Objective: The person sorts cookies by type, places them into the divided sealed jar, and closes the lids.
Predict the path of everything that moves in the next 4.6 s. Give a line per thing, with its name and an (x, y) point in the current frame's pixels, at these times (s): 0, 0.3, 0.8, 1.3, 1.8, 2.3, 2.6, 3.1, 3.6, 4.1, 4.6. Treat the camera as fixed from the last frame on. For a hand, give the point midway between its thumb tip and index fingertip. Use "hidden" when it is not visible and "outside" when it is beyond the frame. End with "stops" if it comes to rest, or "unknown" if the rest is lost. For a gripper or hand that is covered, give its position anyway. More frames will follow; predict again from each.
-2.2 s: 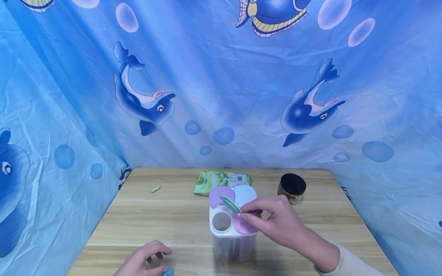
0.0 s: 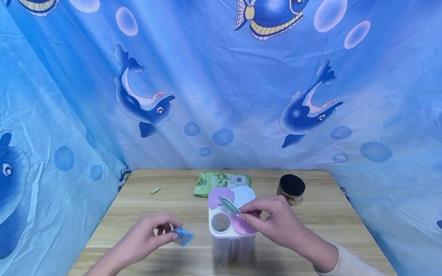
small blue cookie packet: (183, 235) (197, 215) (215, 215) (219, 219) (222, 223) hidden hidden hidden hidden hidden hidden
mint green jar lid flap: (229, 205) (229, 205) (228, 204) (228, 205) (227, 206) (227, 206) (228, 206) (227, 206) (222, 213) (218, 216) (219, 216)
left hand: (175, 235) (186, 215) (207, 214) (214, 218) (221, 227) (222, 229) (214, 206) (221, 206) (214, 212) (207, 219) (206, 205)
right hand: (238, 217) (237, 217) (236, 216) (236, 216) (235, 216) (236, 215) (236, 216) (235, 217) (244, 211) (249, 206) (249, 205)

